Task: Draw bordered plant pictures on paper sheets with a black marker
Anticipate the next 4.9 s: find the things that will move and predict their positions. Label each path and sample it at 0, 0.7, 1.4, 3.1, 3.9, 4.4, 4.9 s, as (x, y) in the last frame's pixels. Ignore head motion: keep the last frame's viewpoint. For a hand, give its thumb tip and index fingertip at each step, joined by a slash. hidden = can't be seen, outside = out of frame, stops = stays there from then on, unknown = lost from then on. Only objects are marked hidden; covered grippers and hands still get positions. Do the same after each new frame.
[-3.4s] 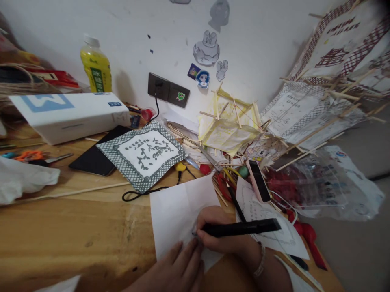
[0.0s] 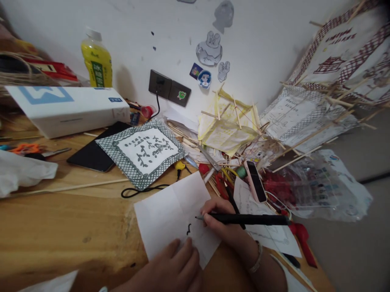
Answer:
black marker: (244, 219) (237, 217) (236, 223) (229, 214) (227, 216) (229, 220) (231, 222)
left hand: (198, 284)/(198, 271) (198, 280)/(193, 274) (198, 281)/(194, 274) (195, 264)/(196, 255) (190, 266)/(195, 254) (190, 268)/(195, 256) (195, 271)/(198, 257)
right hand: (202, 215)/(205, 217) (200, 219)/(203, 222) (196, 223)/(200, 228) (197, 220)/(200, 222) (198, 217)/(200, 219) stops

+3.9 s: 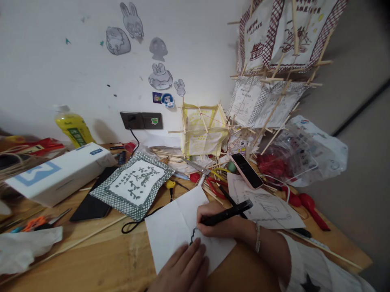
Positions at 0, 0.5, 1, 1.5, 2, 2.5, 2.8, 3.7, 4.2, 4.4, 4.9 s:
black marker: (225, 215) (229, 218) (229, 219) (229, 218) (229, 218) (228, 221) (227, 218) (226, 209) stops
right hand: (199, 226)/(200, 228) (201, 224)/(201, 226) (200, 226)/(201, 227) (200, 228)/(201, 229) (200, 229)/(201, 231) (202, 234)/(202, 237) (201, 236)/(203, 238) (199, 222)/(202, 223) stops

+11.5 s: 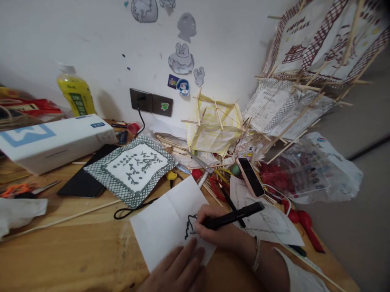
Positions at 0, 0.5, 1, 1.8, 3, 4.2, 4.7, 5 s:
black marker: (231, 217) (230, 221) (229, 221) (231, 217) (232, 213) (243, 205) (231, 227) (229, 242)
right hand: (197, 227)/(201, 231) (196, 229)/(199, 234) (196, 229)/(199, 233) (199, 225)/(203, 230) (201, 220)/(205, 224) (210, 204)/(214, 209) (193, 234)/(196, 238) (188, 252)/(191, 254)

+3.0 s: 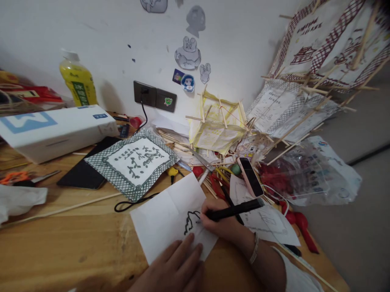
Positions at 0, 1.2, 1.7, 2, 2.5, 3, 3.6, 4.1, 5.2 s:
black marker: (232, 211) (242, 204) (231, 224) (228, 239) (224, 243) (226, 246) (228, 247) (231, 244) (236, 236)
right hand: (201, 216)/(204, 221) (210, 201)/(213, 206) (192, 230)/(196, 233) (187, 247)/(190, 249) (182, 254)/(185, 254) (183, 254)/(186, 253) (184, 252)/(187, 251) (188, 247)/(190, 249) (198, 233)/(197, 235)

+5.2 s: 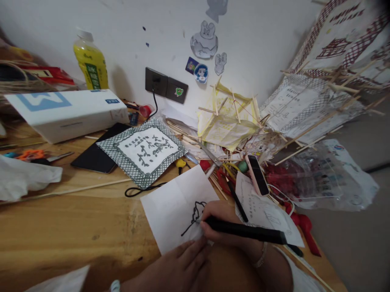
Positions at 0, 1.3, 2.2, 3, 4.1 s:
black marker: (242, 230) (245, 218) (247, 211) (258, 207) (237, 210)
white paper sheet with black line drawing: (185, 213) (185, 213) (185, 213) (178, 211) (177, 209)
left hand: (204, 279)/(210, 263) (201, 281)/(210, 264) (199, 283)/(209, 265) (200, 277)/(209, 257) (189, 264)/(206, 240)
right hand: (203, 224)/(202, 226) (208, 212)/(211, 217) (214, 205)/(217, 211) (222, 192)/(222, 195) (204, 209)/(203, 214)

